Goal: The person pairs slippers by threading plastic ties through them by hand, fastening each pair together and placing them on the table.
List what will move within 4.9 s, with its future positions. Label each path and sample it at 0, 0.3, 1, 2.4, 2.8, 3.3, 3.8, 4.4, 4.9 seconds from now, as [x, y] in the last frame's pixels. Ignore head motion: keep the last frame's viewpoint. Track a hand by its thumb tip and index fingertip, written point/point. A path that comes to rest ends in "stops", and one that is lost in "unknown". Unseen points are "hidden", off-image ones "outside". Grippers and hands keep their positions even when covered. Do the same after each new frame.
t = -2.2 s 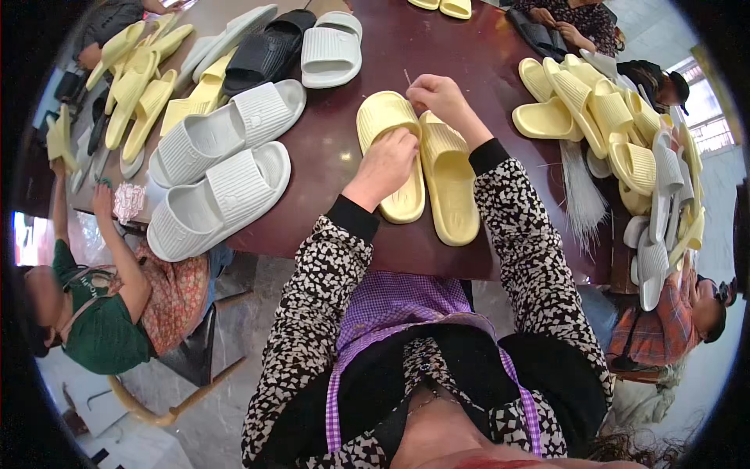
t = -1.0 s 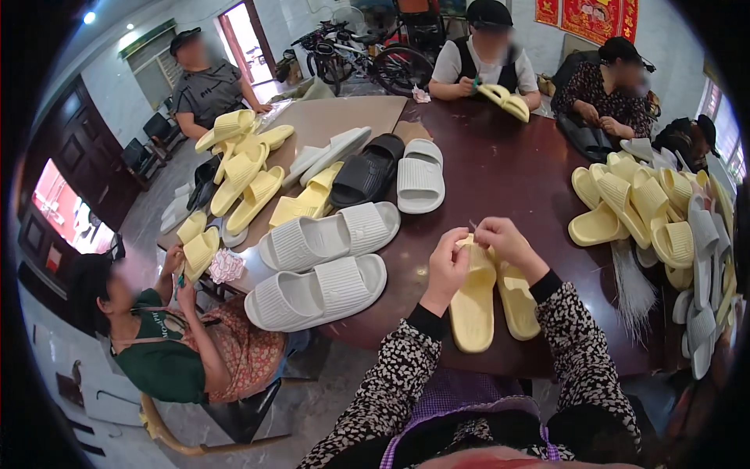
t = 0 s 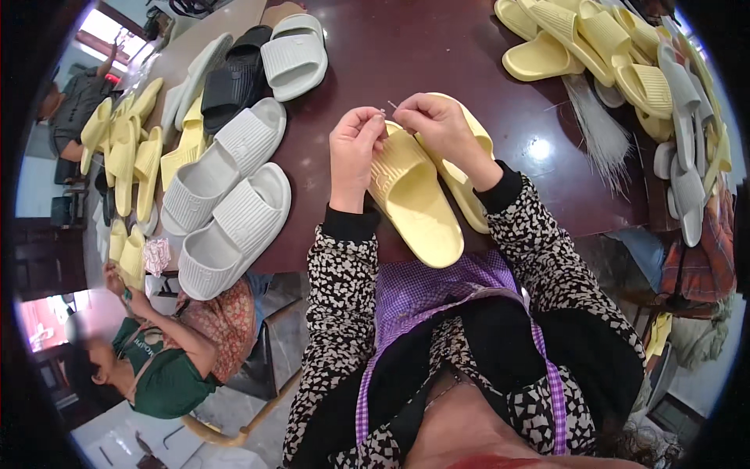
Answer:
thin clear plastic tie: [390, 106] [387, 112] [387, 118] [387, 124] [386, 125] [385, 126] [383, 130] stops
left hand: [378, 116]/[383, 115] [377, 118]/[382, 116] [377, 122]/[388, 123] [376, 125]/[382, 122] [376, 125]/[383, 122] [375, 128]/[381, 127] [371, 131]/[377, 130] [374, 136]/[382, 135] [376, 142]/[384, 144]
right hand: [400, 114]/[398, 116] [396, 121]/[395, 123] [397, 118]/[393, 116] [396, 127]/[392, 124] [397, 128]/[394, 124] [396, 129]/[393, 127] [394, 134]/[391, 133] stops

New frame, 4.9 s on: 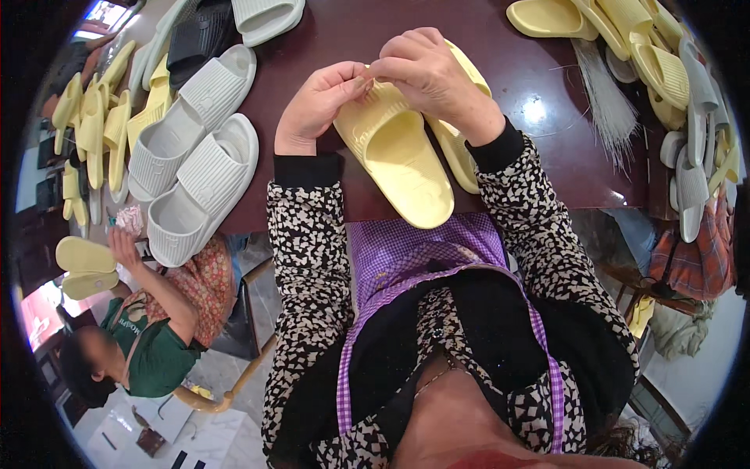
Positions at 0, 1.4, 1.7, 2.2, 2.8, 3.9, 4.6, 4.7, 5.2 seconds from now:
yellow slipper: [395, 152] [398, 148] [403, 146] [405, 143] [403, 143] [399, 150] [387, 156] [410, 167] [410, 167]
yellow slipper: [457, 127] [463, 120] [473, 118] [475, 115] [474, 117] [463, 118] [465, 170] stops
thin clear plastic tie: [369, 68] [379, 43] [381, 43] [388, 34] [388, 40] [379, 55] [376, 85] stops
left hand: [362, 78]/[372, 81] [363, 45]/[371, 46] [371, 40]/[375, 38] [384, 44]/[386, 43] [375, 41]/[380, 41] [372, 57]/[376, 53] [320, 69]/[323, 57] [326, 62]/[330, 51] [428, 240]/[467, 84]
right hand: [388, 75]/[380, 72] [398, 49]/[398, 51] [398, 45]/[398, 45] [403, 39]/[405, 39] [404, 41]/[405, 40] [393, 50]/[394, 52] [442, 79]/[410, 62] [618, 311]/[527, 281] [661, 411]/[644, 405]

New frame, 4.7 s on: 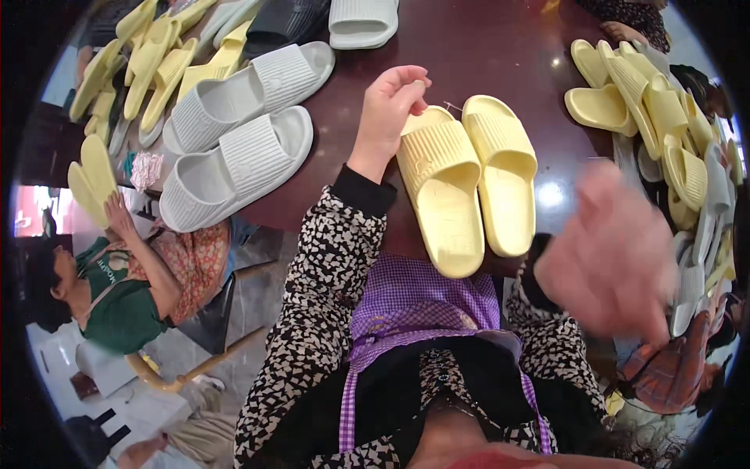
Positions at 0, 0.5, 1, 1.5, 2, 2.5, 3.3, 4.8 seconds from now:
yellow slipper: [442, 190] [442, 190] [442, 190] [442, 190] [442, 190] [451, 197] [466, 209] [594, 141]
yellow slipper: [504, 174] [504, 174] [504, 174] [504, 174] [504, 174] [504, 174] [518, 210] [654, 130]
left hand: [416, 83]/[421, 74] [541, 266]/[595, 158] [580, 216]/[625, 98] [532, 273]/[599, 63] [515, 347]/[609, 122] [476, 417]/[582, 154] [435, 250]/[427, 225] unknown
right hand: [661, 327]/[602, 309] [649, 449]/[634, 445] [649, 414]/[631, 413] [673, 405]/[649, 418] [635, 461]/[626, 465] [605, 440]/[585, 432] [501, 248]/[508, 234] [633, 140]/[638, 141]

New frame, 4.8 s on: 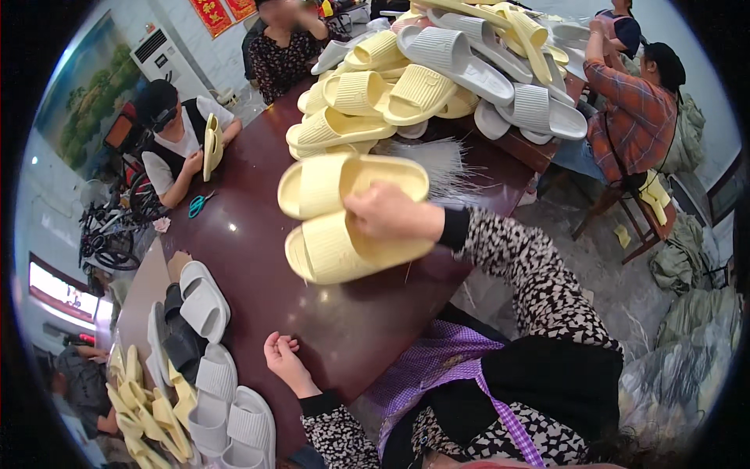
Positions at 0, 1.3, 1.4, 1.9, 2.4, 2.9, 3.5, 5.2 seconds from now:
yellow slipper: [352, 246] [347, 88] [339, 90] [357, 125] stops
yellow slipper: [349, 185] [366, 51] [363, 52] [391, 56] stops
light grey slipper: [244, 457] [244, 457] [244, 457] [244, 457] outside [272, 465] [276, 385] [294, 347]
light grey slipper: [251, 426] [251, 426] [251, 426] [251, 426] [267, 442] [272, 431] [306, 345] [327, 307]
right hand: [355, 214]/[357, 208] [367, 84]/[364, 75] [360, 91]/[356, 79] [333, 338]/[321, 338] [343, 354]/[336, 355] [342, 347]/[335, 346] [323, 313]/[320, 315] [332, 249]/[328, 246]

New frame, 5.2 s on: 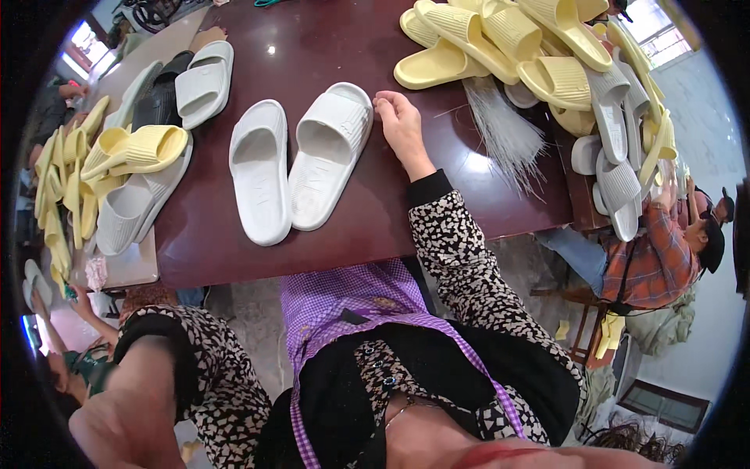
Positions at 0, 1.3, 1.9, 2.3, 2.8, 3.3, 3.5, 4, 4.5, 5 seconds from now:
light grey slipper: [260, 174] [260, 174] [260, 174] [260, 174] [260, 174] [260, 174] [260, 174] [260, 174] [260, 174] [247, 164]
thin clear plastic tie: hidden hidden [493, 152] [468, 179] [444, 241] [336, 277] [318, 262] [323, 170] hidden hidden
left hand: outside [296, 246]/[282, 203] [394, 234]/[397, 206] [439, 219]/[447, 196] [392, 247]/[398, 243] [292, 290]/[286, 292] [284, 284]/[277, 286] [292, 194]/[285, 200] [285, 164]/[278, 170] [276, 166]/[270, 172]
right hand: [378, 102]/[376, 97] [486, 147]/[480, 139] [494, 174]/[492, 163] [459, 204]/[453, 192] [486, 221]/[474, 197] [358, 217]/[347, 201] [346, 219]/[343, 202] [342, 172]/[345, 149] [360, 90]/[360, 86] [326, 90]/[336, 83]

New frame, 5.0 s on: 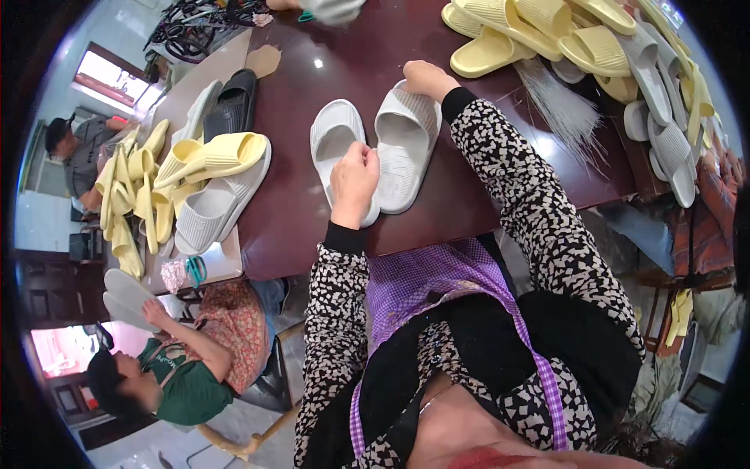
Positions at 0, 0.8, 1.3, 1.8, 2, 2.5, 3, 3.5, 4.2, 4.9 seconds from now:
light grey slipper: [340, 155] [359, 180] [361, 183] [370, 188] [382, 211] [384, 203] [384, 206] [384, 210] stops
light grey slipper: [405, 145] [411, 153] [418, 162] [422, 175] [431, 197] [429, 195] [429, 197] stops
thin clear plastic tie: hidden [356, 89] [341, 111] [354, 123] [374, 123] [382, 107] [379, 120] [376, 127] [376, 132] [377, 133]
left hand: [371, 151]/[366, 157] [380, 171]/[375, 171] [380, 171]/[375, 170] [349, 145]/[344, 130] [373, 130]/[375, 121] [367, 117]/[369, 117] [369, 123]/[373, 122] [366, 129]/[369, 129] [371, 132]/[369, 130] [373, 134]/[373, 132]
right hand: [402, 85]/[409, 79] [359, 89]/[358, 87] [351, 112]/[351, 111] [369, 118]/[365, 115] [380, 124]/[376, 121] [392, 114]/[390, 109] [391, 121]/[390, 119] [388, 126]/[386, 124] [387, 132]/[387, 132] [385, 132]/[386, 133]

